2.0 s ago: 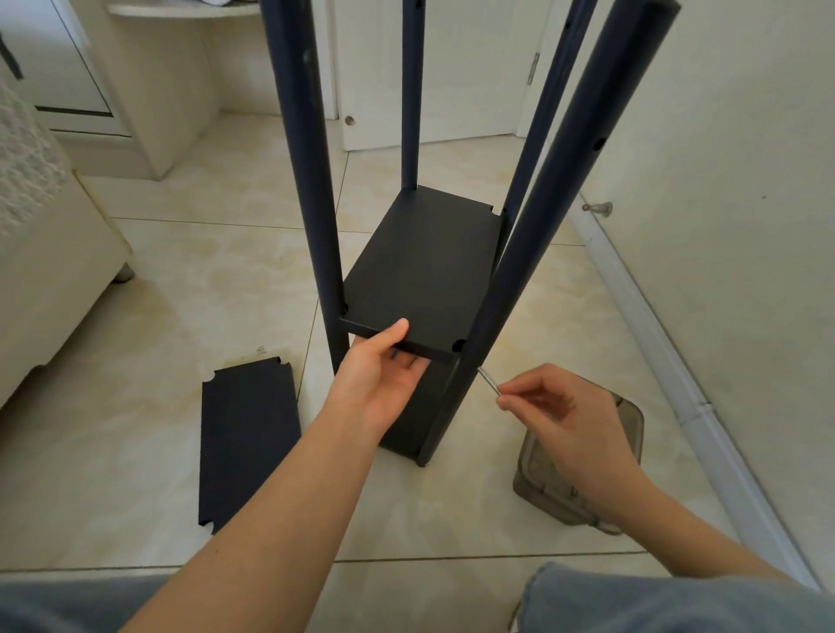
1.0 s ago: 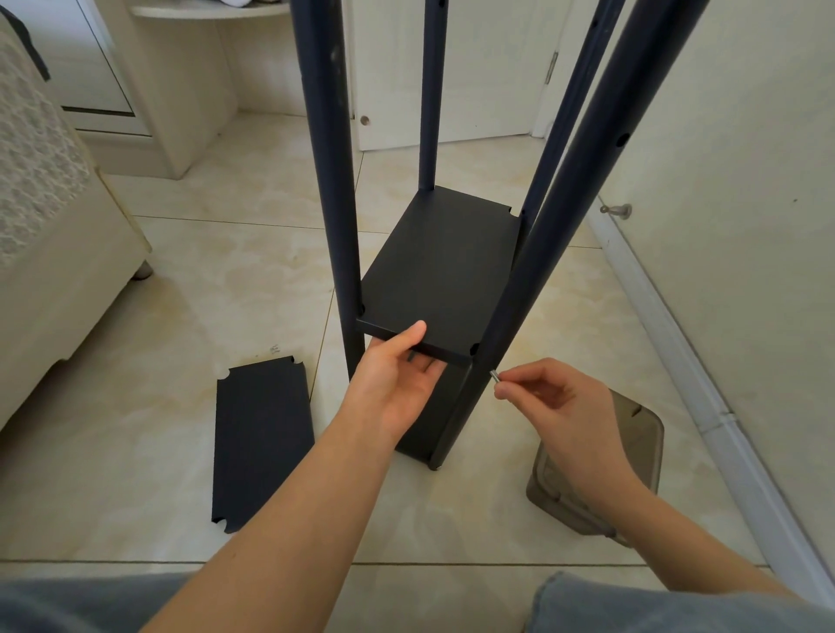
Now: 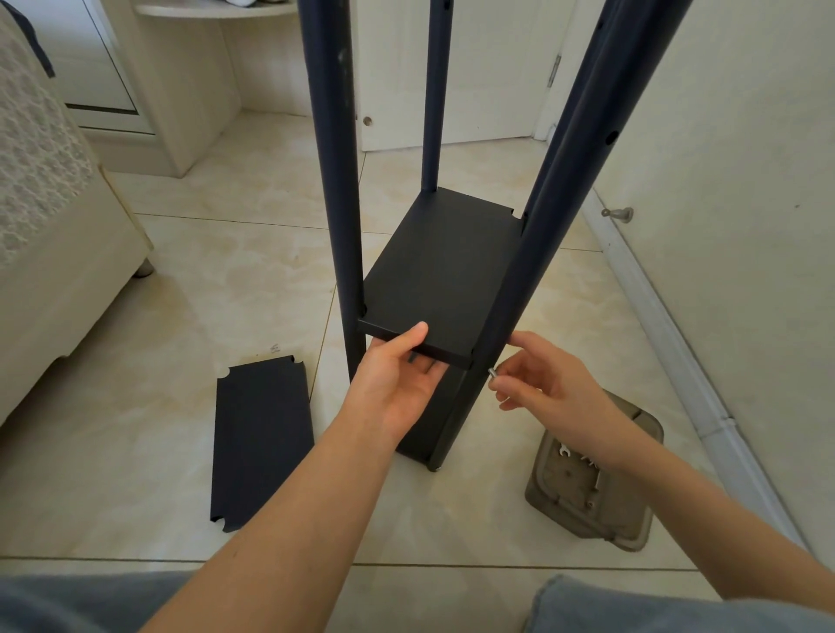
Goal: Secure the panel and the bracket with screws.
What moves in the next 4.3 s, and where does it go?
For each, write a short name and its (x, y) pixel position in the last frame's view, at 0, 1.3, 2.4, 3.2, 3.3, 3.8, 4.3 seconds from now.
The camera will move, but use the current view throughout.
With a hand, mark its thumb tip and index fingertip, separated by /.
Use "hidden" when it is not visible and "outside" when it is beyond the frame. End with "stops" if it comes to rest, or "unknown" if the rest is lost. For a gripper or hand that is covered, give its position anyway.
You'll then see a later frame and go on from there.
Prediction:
black four-post rack frame: (446, 294) (445, 292) (458, 291) (473, 301) (475, 301) (479, 305) (462, 296)
black notched shelf panel: (441, 271) (444, 267) (454, 274) (462, 280) (463, 281) (466, 285) (450, 278)
silver screw: (492, 373) (490, 382) (491, 386) (485, 387) (486, 387) (491, 388) (495, 390)
left hand: (431, 326)/(419, 308) (433, 329)/(423, 303) (440, 337)/(432, 313) (435, 341)/(430, 312) (436, 341)/(433, 315) (436, 343)/(443, 321) (442, 342)/(434, 317)
right hand: (489, 376)/(491, 330) (486, 374)/(495, 351) (565, 397)/(559, 387) (587, 487)/(578, 481) (587, 486)/(578, 481) (582, 452)/(585, 454) (515, 389)/(504, 382)

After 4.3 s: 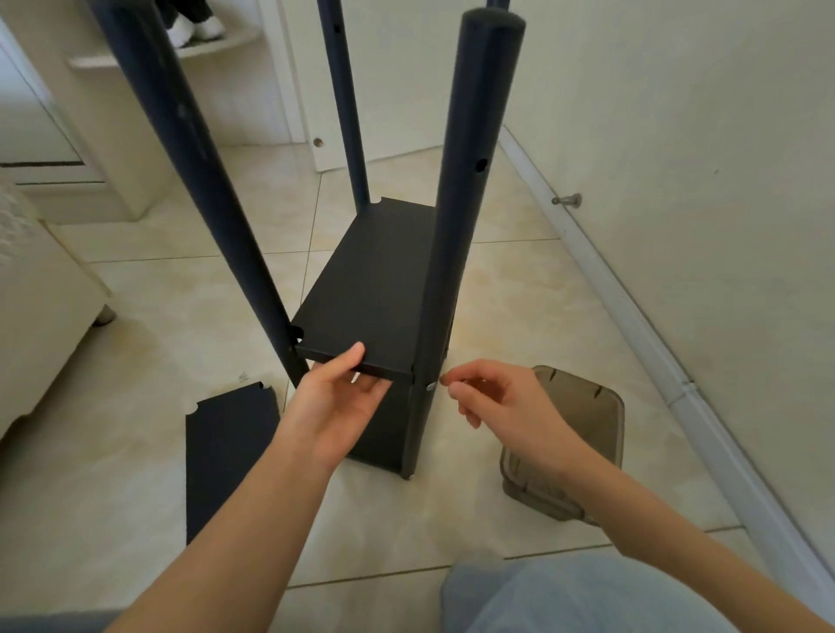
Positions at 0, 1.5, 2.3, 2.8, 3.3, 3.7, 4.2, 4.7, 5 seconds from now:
black four-post rack frame: (389, 300) (234, 343) (242, 416) (260, 423) (273, 422) (278, 422) (278, 430) (273, 434) (262, 432)
black notched shelf panel: (374, 285) (218, 324) (233, 405) (249, 422) (240, 419) (260, 420) (263, 424) (257, 428) (245, 429)
silver screw: (432, 386) (281, 364) (265, 460) (268, 496) (273, 490) (276, 488) (274, 505) (264, 503) (251, 505)
small silver nut: hidden (290, 349) (272, 439) (282, 470) (280, 463) (281, 462) (279, 479) (280, 479) hidden
left hand: (370, 347)/(369, 324) (235, 394)/(257, 373) (241, 483)/(261, 461) (258, 506)/(261, 492) (229, 526)/(241, 536) (272, 541)/(257, 492) (261, 540)/(263, 521) (239, 572)/(257, 549) (181, 534)/(208, 516)
right hand: (449, 383)/(439, 377) (267, 371)/(272, 376) (246, 467)/(266, 461) (251, 492)/(276, 484) (252, 485)/(272, 479) (254, 483)/(271, 479) (251, 503)/(267, 497) (255, 504)/(272, 493) (268, 483)/(273, 493)

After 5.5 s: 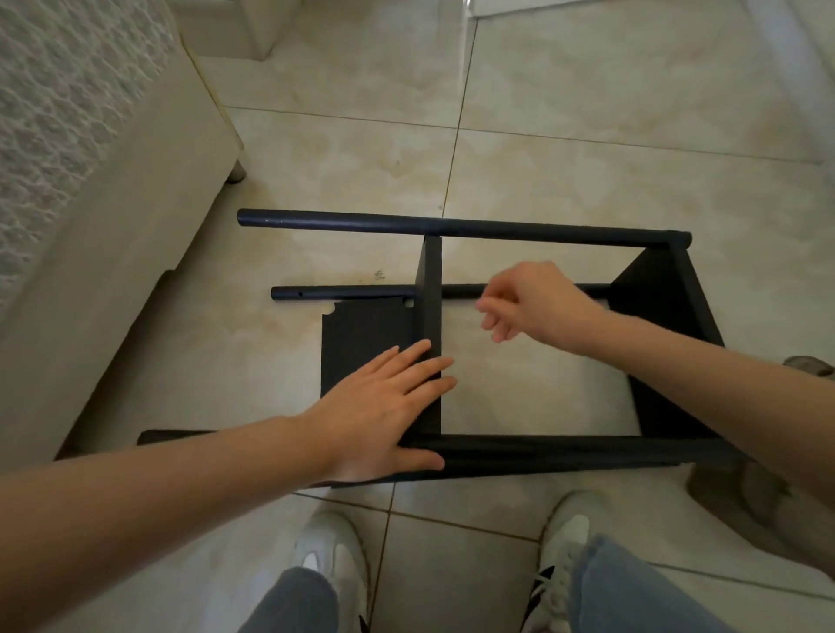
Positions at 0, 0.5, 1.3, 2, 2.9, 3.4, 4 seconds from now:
black four-post rack frame: (446, 355) (442, 352) (410, 351) stops
black notched shelf panel: (428, 339) (422, 333) (391, 338) stops
left hand: (451, 455)/(464, 364) (451, 457)/(455, 384) (421, 465)/(419, 361) (417, 465)/(423, 366) stops
right hand: (470, 303)/(474, 309) (455, 208)/(458, 227) (415, 257)/(417, 274) (436, 420)/(424, 418) (408, 434)/(399, 439) (407, 437)/(398, 444) (398, 440)/(391, 453)

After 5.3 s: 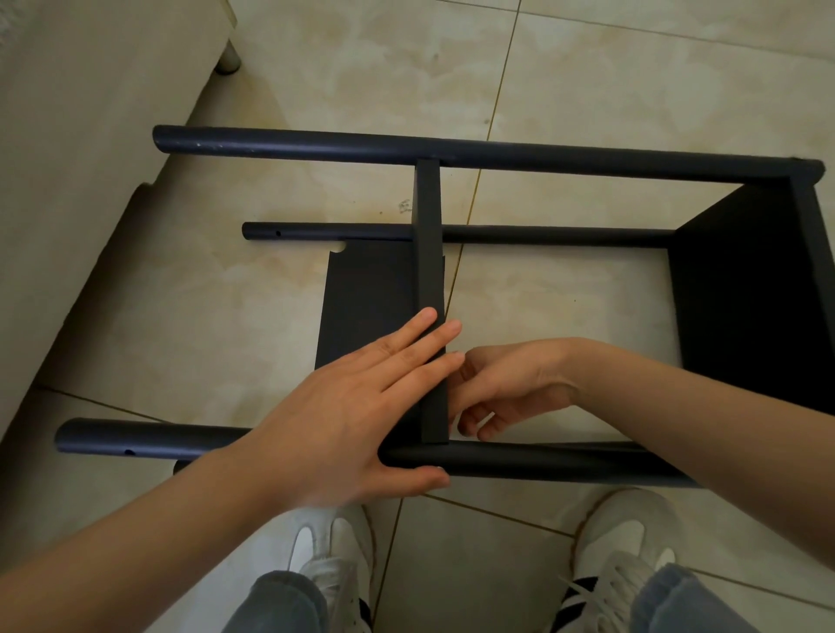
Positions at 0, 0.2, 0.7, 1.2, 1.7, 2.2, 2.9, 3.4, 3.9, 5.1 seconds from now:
black four-post rack frame: (447, 317) (447, 317) (447, 318) (447, 319) (446, 317) (446, 317) (447, 318) (447, 319) (447, 325) (453, 345)
black notched shelf panel: (429, 300) (429, 300) (429, 301) (427, 300) (428, 300) (428, 300) (427, 300) (430, 300) (426, 304) (425, 328)
silver screw: hidden hidden hidden hidden hidden hidden hidden (439, 471) (437, 472) (439, 443)
left hand: (454, 475)/(461, 345) (454, 474)/(461, 345) (454, 475)/(461, 345) (454, 473)/(461, 344) (454, 473)/(461, 344) (452, 474)/(460, 345) (454, 473)/(461, 344) (450, 478)/(462, 343) (445, 477)/(467, 351) (330, 420)/(339, 393)
right hand: (435, 422)/(425, 430) (435, 429)/(432, 434) (432, 418)/(431, 438) (437, 427)/(423, 435) (430, 414)/(420, 430) (434, 421)/(425, 433) (436, 428)/(418, 434) (438, 427)/(422, 434) (459, 431)/(440, 433) (474, 438)/(455, 413)

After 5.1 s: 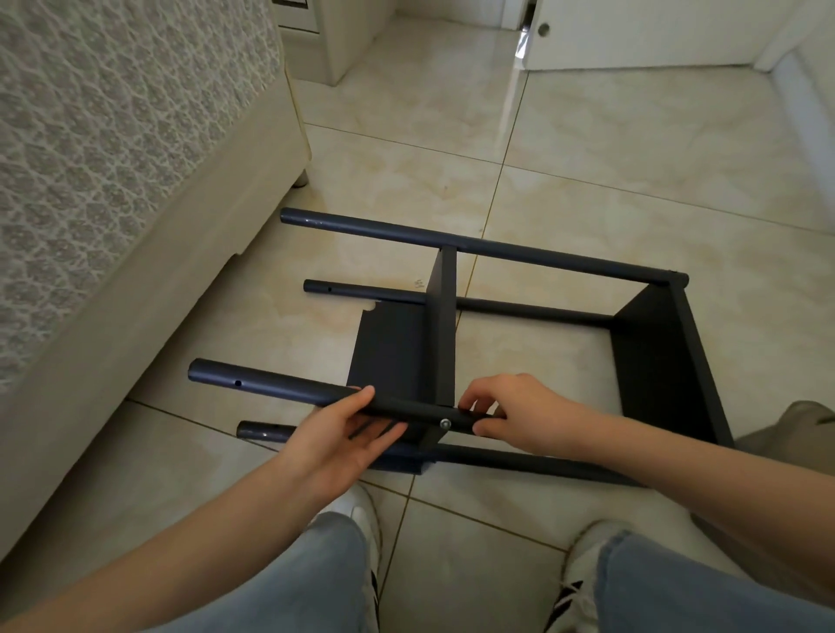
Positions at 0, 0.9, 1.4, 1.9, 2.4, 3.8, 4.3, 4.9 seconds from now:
black four-post rack frame: (457, 359) (510, 289) (622, 213) (713, 260) (712, 280) (700, 274) (713, 261) (732, 259)
black notched shelf panel: (440, 347) (487, 270) (632, 177) (722, 228) (715, 248) (710, 233) (664, 234) (635, 239)
silver screw: (445, 424) (508, 291) (592, 277) (564, 343) (517, 346) hidden hidden hidden
left hand: (379, 396)/(379, 390) (436, 213)/(425, 192) (647, 98)/(640, 33) (721, 193)/(740, 124) (631, 231)/(682, 141) (528, 229)/(472, 256) (751, 331)/outside (687, 323)/(800, 242)
right hand: (468, 423)/(455, 409) (544, 299)/(527, 284) (620, 306)/(615, 279) outside outside outside outside outside

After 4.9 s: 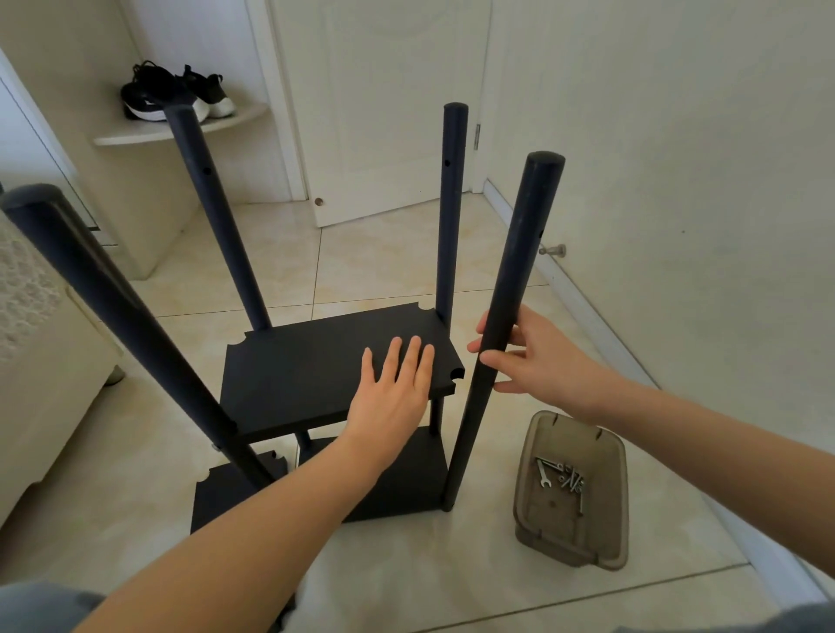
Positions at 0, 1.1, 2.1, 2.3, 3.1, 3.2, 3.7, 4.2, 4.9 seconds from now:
black four-post rack frame: (350, 378) (361, 383) (360, 382) (358, 384) (353, 383) (354, 382) (350, 380) (338, 382) (331, 381)
black notched shelf panel: (339, 367) (355, 369) (351, 369) (349, 370) (344, 369) (344, 368) (343, 368) (329, 368) (321, 368)
left hand: (400, 405)/(424, 339) (411, 416)/(445, 357) (411, 417)/(439, 355) (409, 417)/(436, 356) (486, 409)/(466, 347) (487, 402)/(471, 345) (483, 401)/(469, 349) (472, 398)/(457, 346) (461, 396)/(446, 349)
right hand: (476, 349)/(477, 324) (492, 368)/(491, 334) (488, 370)/(481, 331) (485, 372)/(479, 333) (469, 367)/(465, 329) (472, 367)/(465, 329) (432, 306)/(440, 296) (418, 291)/(430, 282) (412, 305)/(428, 291)

